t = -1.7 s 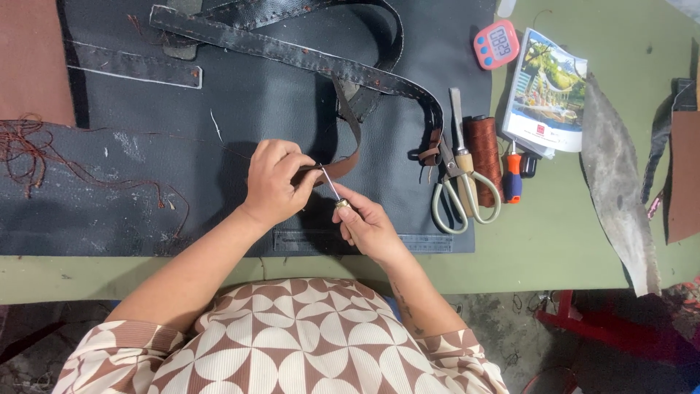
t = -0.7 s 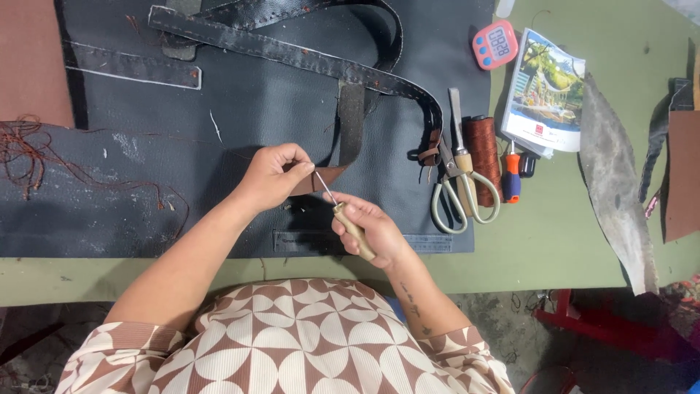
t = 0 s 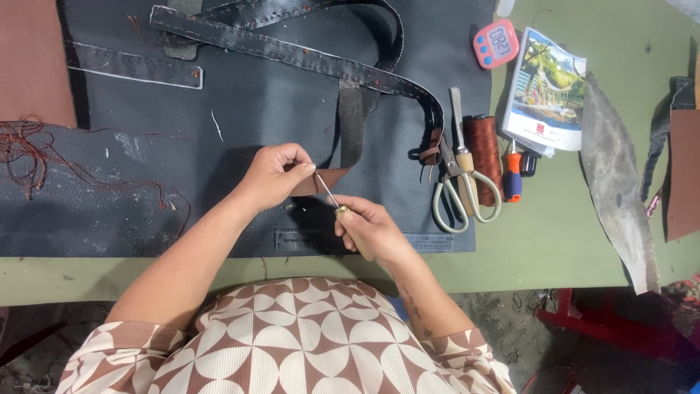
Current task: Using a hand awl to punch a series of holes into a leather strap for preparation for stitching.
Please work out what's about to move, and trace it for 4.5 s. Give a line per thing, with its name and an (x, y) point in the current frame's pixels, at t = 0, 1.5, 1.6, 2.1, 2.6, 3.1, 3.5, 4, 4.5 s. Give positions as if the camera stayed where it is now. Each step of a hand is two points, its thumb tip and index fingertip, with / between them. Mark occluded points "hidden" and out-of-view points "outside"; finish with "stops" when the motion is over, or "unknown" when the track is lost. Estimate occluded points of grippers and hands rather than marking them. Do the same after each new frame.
wooden-handled awl: (342, 211) (356, 190) (354, 192) (361, 197) (369, 201) (362, 218) (361, 237) (389, 258) (612, 287)
short brown leather strap: (334, 173) (333, 162) (330, 165) (343, 178) (342, 188) (337, 176) (327, 158) (307, 143) (285, 119)
length of reddish-brown thread: (170, 162) (170, 162) (170, 162) (299, 168) (323, 166) (326, 193) (322, 206) (340, 186) (417, 182)
left hand: (310, 165)/(312, 170) (314, 160)/(319, 161) (316, 165)/(319, 168) (312, 154)/(316, 159) (330, 160)/(326, 166) (336, 172)/(318, 179) (321, 156)/(309, 167) (298, 138)/(290, 151) (283, 112)/(272, 130)
right hand: (344, 213)/(331, 198) (328, 191)/(331, 191) (325, 194)/(328, 194) (342, 199)/(340, 197) (348, 207)/(339, 183) (336, 226)/(325, 201) (331, 250)/(320, 229) (353, 271)/(362, 252) (628, 272)/outside

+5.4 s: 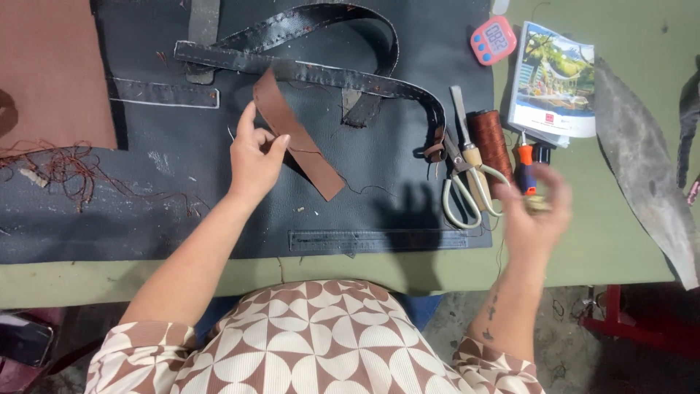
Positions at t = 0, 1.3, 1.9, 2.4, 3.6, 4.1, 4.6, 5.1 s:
wooden-handled awl: (538, 204) (363, 177) (392, 181) (329, 218) (330, 202) (330, 199) (329, 195) (324, 188)
short brown leather strap: (294, 139) (308, 157) (301, 167) (278, 163) (285, 162) (286, 162) (283, 159) (290, 159)
length of reddish-brown thread: (377, 189) (414, 200) (426, 200) (413, 198) stops
left hand: (281, 137)/(251, 105) (304, 162)/(306, 168) (305, 170)/(316, 161) (308, 164)/(311, 159) (295, 158)/(312, 162) (295, 161)/(312, 164) (297, 163)/(309, 164) (299, 158)/(307, 154)
right hand: (497, 183)/(537, 164) (345, 178)/(344, 170) (376, 176)/(381, 156) (328, 226)/(322, 199) (330, 205)/(326, 182) (331, 201)/(325, 180) (331, 197)/(325, 176) (327, 194)/(320, 171)

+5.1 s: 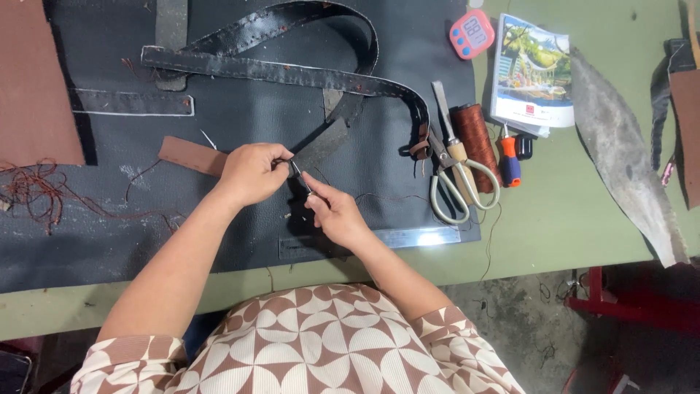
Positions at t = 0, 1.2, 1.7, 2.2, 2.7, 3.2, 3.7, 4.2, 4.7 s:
left hand: (283, 165)/(291, 160) (284, 153)/(285, 152) (283, 151)/(289, 150) (272, 161)/(290, 153) (278, 153)/(290, 153) (277, 148)/(288, 154) (292, 154)/(289, 158) (288, 145)/(280, 158) (287, 148)/(280, 159)
right hand: (314, 199)/(306, 176) (307, 193)/(299, 170) (308, 214)/(311, 174) (325, 197)/(317, 175) (328, 198)/(316, 178) (326, 196)/(315, 177) (320, 196)/(309, 177) (311, 187)/(300, 170) (305, 185)/(293, 163)

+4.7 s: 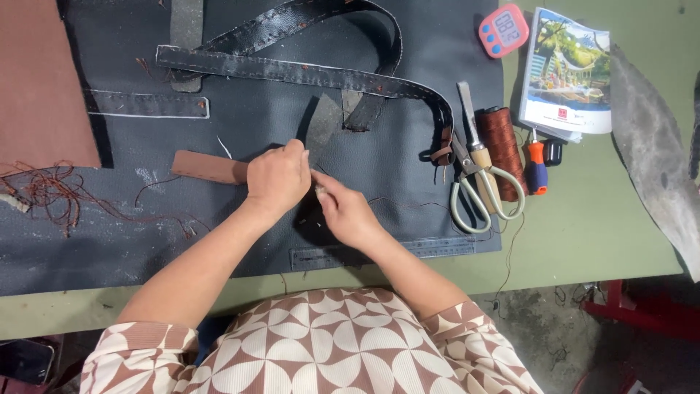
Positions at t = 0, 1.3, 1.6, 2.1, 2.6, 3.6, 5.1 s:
wooden-handled awl: (320, 192) (318, 190) (320, 188) (317, 189) (315, 189) (338, 194) (332, 182)
left hand: (303, 152)/(295, 163) (301, 150)/(299, 152) (301, 152)/(300, 155) (297, 154)/(296, 158) (296, 151)/(295, 157) (300, 164)/(303, 160) (309, 172)/(312, 138)
right hand: (321, 193)/(309, 169) (323, 194)/(314, 171) (322, 190)/(313, 170) (318, 191)/(311, 170) (316, 191)/(307, 167) (336, 201)/(334, 184) (334, 186)/(327, 169)

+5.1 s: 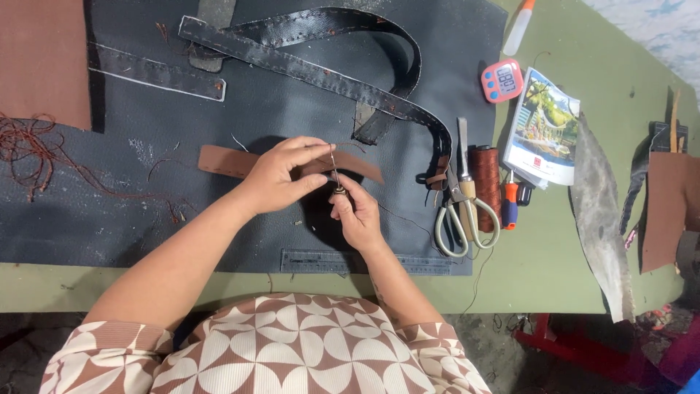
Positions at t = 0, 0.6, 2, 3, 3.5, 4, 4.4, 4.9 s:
wooden-handled awl: (339, 190) (338, 193) (338, 194) (339, 197) (336, 198) (337, 199) (338, 202) (334, 213)
short brown leather strap: (297, 165) (297, 170) (299, 166) (311, 172) (305, 174) (296, 177) (300, 192) (307, 190)
length of reddish-brown thread: (405, 217) (343, 145) (314, 130) (314, 148) (293, 179) (300, 152) (329, 160) (328, 165)
left hand: (326, 178)/(333, 146) (332, 154)/(335, 155) (331, 112)/(323, 72) (326, 161)/(326, 152) (300, 193)/(301, 188) (282, 152)/(286, 147) (318, 172)/(332, 170) (313, 193)/(324, 188)
right hand: (341, 195)/(335, 177) (333, 198)/(330, 180) (333, 199)/(331, 183) (336, 201)/(333, 185) (332, 204)/(330, 187) (334, 204)/(331, 188) (339, 208)/(330, 193) (337, 219)/(326, 203)

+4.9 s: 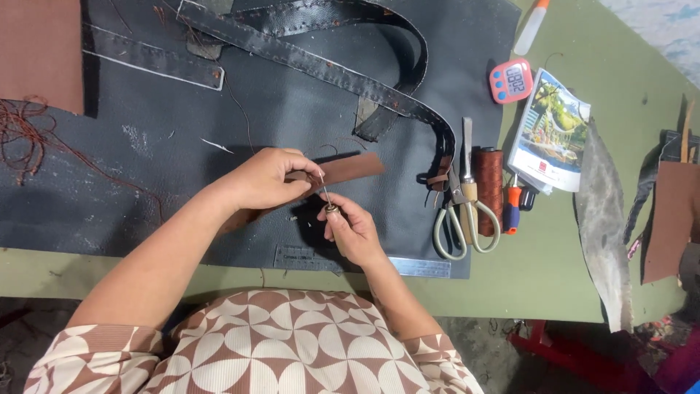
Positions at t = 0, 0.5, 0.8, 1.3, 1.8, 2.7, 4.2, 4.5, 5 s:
wooden-handled awl: (330, 208) (330, 210) (331, 211) (334, 204) (330, 210) (330, 217) (332, 296) (333, 298) (333, 291)
short brown leather strap: (303, 184) (290, 190) (279, 190) (284, 192) (295, 185) (304, 196) (342, 297) (341, 297) (331, 272)
length of reddish-brown thread: (326, 159) (321, 157) (326, 150) (309, 135) stops
left hand: (309, 187)/(321, 182) (306, 172)/(303, 176) (317, 157)/(315, 158) (322, 197)/(324, 170) (321, 184)/(321, 178) (327, 198)/(336, 182) (335, 302)/(346, 290) (334, 303)/(344, 291) (335, 292)/(340, 282)
right hand: (333, 214)/(323, 198) (331, 215)/(321, 201) (330, 215)/(321, 201) (335, 210)/(325, 198) (331, 214)/(322, 198) (329, 223)/(324, 203) (318, 308)/(340, 286) (320, 305)/(345, 291) (324, 305)/(318, 295)

